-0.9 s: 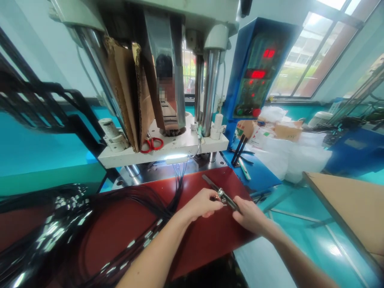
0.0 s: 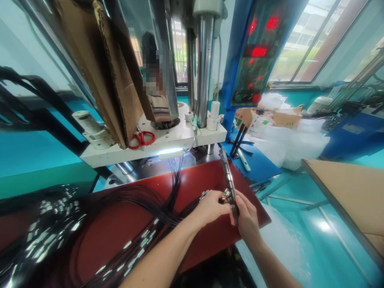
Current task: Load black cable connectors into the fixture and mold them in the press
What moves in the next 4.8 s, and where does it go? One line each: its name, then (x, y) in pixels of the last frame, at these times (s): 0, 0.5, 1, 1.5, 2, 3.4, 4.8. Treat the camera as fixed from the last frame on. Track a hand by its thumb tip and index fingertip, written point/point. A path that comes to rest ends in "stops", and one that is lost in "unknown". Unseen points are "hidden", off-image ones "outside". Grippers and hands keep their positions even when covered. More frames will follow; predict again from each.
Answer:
metal fixture bar: (229, 181) (227, 184) (230, 183) (223, 185) (228, 184) (223, 185) (222, 188)
bunch of black cables with metal connectors: (222, 198) (219, 195) (221, 195) (217, 194) (219, 191) (214, 187) (206, 184)
left hand: (229, 207)/(228, 212) (229, 201)/(228, 203) (231, 204)/(227, 205) (227, 203)/(224, 205) (226, 196)/(220, 200) (219, 188)/(217, 195) (217, 186)/(210, 189)
right hand: (236, 195)/(229, 190) (235, 197)/(228, 190) (238, 196)/(231, 190) (231, 198)/(225, 191) (236, 198)/(229, 192) (230, 200)/(225, 192) (230, 200)/(225, 193)

